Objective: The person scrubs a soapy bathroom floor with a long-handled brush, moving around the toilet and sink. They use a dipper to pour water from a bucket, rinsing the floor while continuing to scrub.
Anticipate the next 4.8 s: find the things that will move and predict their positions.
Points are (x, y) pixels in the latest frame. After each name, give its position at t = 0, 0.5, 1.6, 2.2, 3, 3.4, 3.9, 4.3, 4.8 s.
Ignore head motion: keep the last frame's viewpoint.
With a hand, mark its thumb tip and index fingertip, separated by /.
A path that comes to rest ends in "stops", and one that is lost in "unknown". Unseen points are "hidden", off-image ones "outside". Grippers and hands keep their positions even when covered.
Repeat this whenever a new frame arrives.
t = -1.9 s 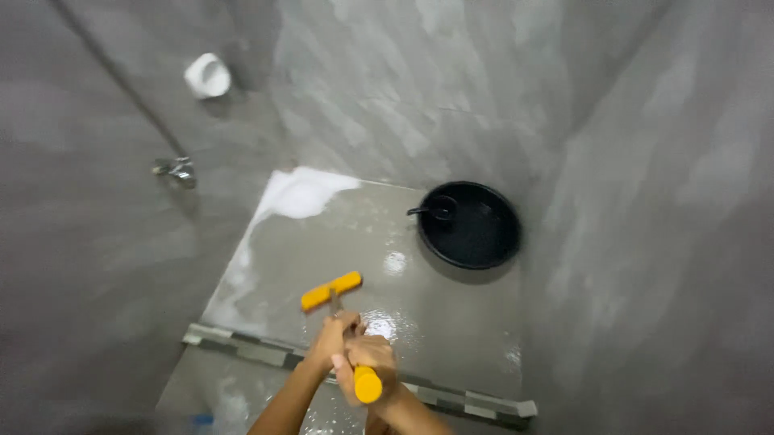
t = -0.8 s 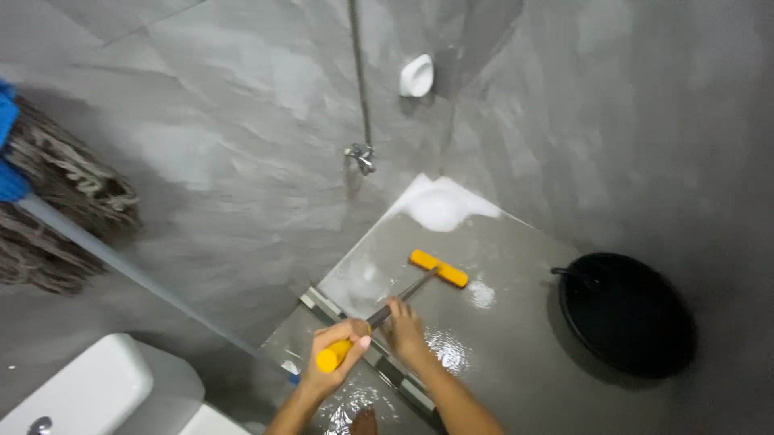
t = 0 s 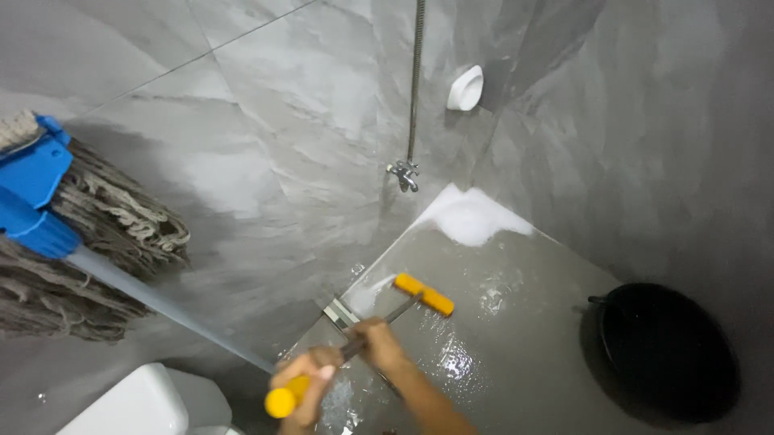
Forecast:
long-handled yellow floor brush: (389, 317) (339, 324) (325, 328) (417, 273) (449, 337) (496, 426) (581, 419) outside (641, 422)
left hand: (328, 368)/(318, 383) (202, 365)/(201, 383) (203, 394)/(205, 414) (379, 336)/(379, 335) (417, 418)/(413, 417) outside outside outside outside
right hand: (359, 340)/(354, 340) (304, 354)/(295, 340) (283, 367)/(267, 352) (385, 298)/(395, 294) (411, 361)/(420, 361) (419, 425)/(428, 418) outside/(530, 427) outside outside

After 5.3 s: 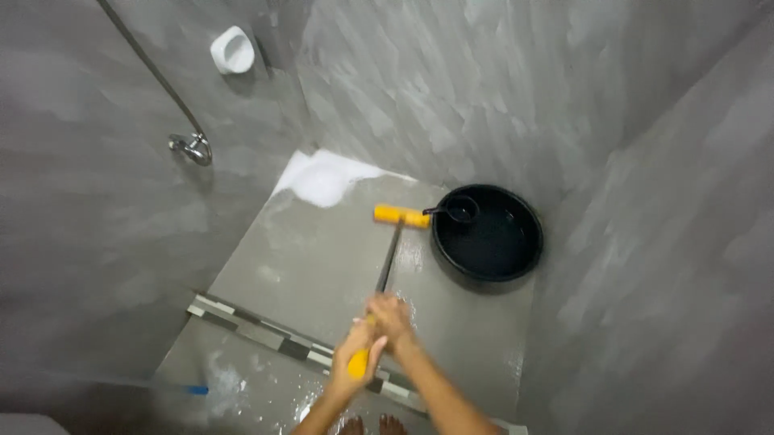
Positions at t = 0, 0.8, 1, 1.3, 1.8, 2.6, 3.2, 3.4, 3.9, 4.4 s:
long-handled yellow floor brush: (383, 278) (395, 266) (434, 288) (463, 368) (393, 318) (361, 299) (322, 305) (304, 296) (233, 271) (123, 342)
left hand: (376, 338)/(372, 334) (392, 326)/(372, 286) (425, 336)/(423, 294) (520, 393)/(517, 369) (427, 346)/(427, 346) (394, 319)/(385, 320) (333, 333)/(328, 322) (310, 333)/(304, 316) (200, 290)/(202, 291) outside
right hand: (362, 325)/(366, 313) (381, 299)/(388, 292) (460, 305)/(465, 307) (618, 388)/(627, 393) (473, 390)/(466, 397) (405, 358)/(407, 360) (281, 389)/(301, 377) (284, 386)/(282, 343) (227, 320)/(221, 273) (111, 383)/(103, 371)

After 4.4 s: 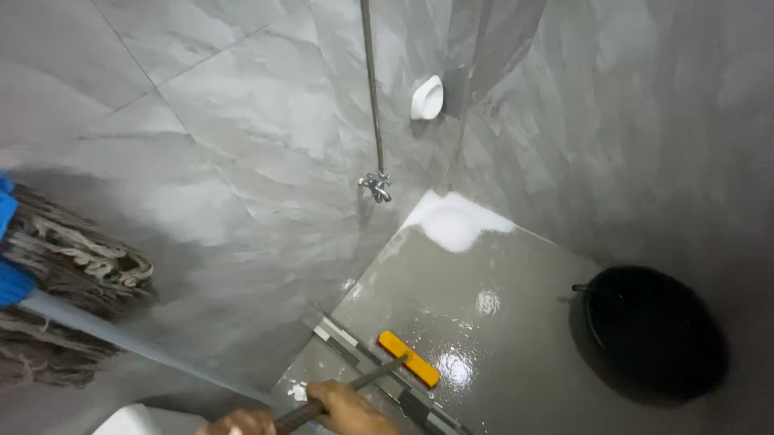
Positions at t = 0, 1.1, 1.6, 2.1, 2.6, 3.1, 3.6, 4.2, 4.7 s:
long-handled yellow floor brush: (353, 385) (365, 337) (331, 326) (392, 291) (382, 341) (440, 302) (432, 378) (516, 348) (560, 358)
left hand: (254, 398)/(250, 407) (308, 386)/(310, 380) (219, 381)/(229, 390) (340, 362)/(344, 362) (257, 354)/(277, 369) (407, 364)/(404, 367) (357, 401)/(353, 409) (472, 406)/(474, 395) (523, 418)/(517, 403)
right hand: (322, 416)/(317, 403) (341, 370)/(338, 365) (307, 364)/(291, 351) (365, 319)/(368, 309) (335, 366)/(332, 358) (412, 328)/(414, 319) (379, 387)/(387, 387) (460, 376)/(471, 376) (521, 393)/(528, 386)

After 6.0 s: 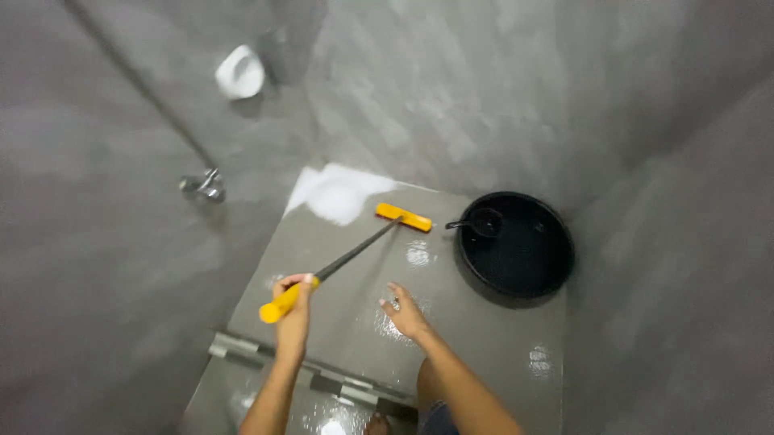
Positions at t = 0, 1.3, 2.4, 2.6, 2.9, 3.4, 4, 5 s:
long-handled yellow floor brush: (345, 257) (373, 239) (381, 262) (385, 257) (383, 253) (380, 274) (372, 266) (375, 254)
black plastic dipper: (484, 222) (484, 222) (525, 285) (496, 277) (504, 264) (577, 233) (546, 269) (528, 256)
left hand: (308, 281)/(302, 279) (373, 230)/(376, 235) (358, 277)/(360, 280) (361, 271)/(362, 273) (350, 268)/(352, 271) (344, 276)/(346, 281) (331, 276)/(336, 283) (327, 246)/(333, 263)
right hand: (382, 301)/(391, 283) (469, 250)/(461, 259) (494, 284)/(497, 297) (498, 284)/(493, 300) (512, 281)/(499, 293) (583, 259)/(581, 262) (543, 272)/(537, 283) (530, 281)/(509, 291)

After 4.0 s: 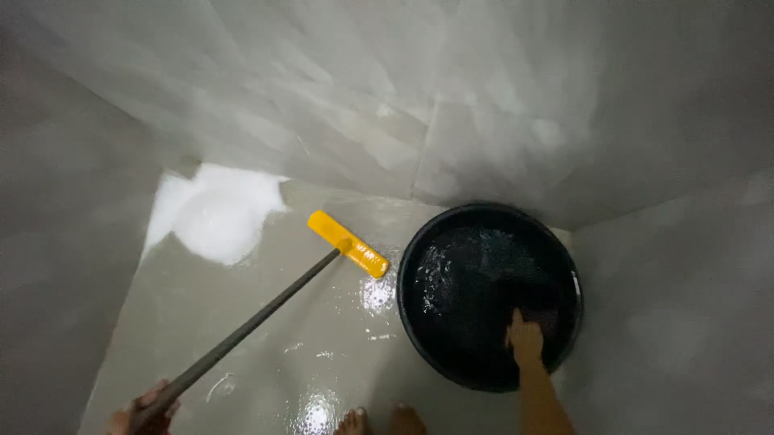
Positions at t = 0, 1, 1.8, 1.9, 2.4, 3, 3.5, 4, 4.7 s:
long-handled yellow floor brush: (242, 331) (226, 327) outside outside outside outside outside outside outside
black plastic dipper: (527, 302) (490, 306) outside outside outside outside outside outside outside
left hand: (146, 381)/(169, 380) (94, 350)/(131, 368) outside outside outside outside outside outside unknown
right hand: (523, 306)/(514, 325) (495, 347)/(459, 367) outside outside outside outside outside outside outside

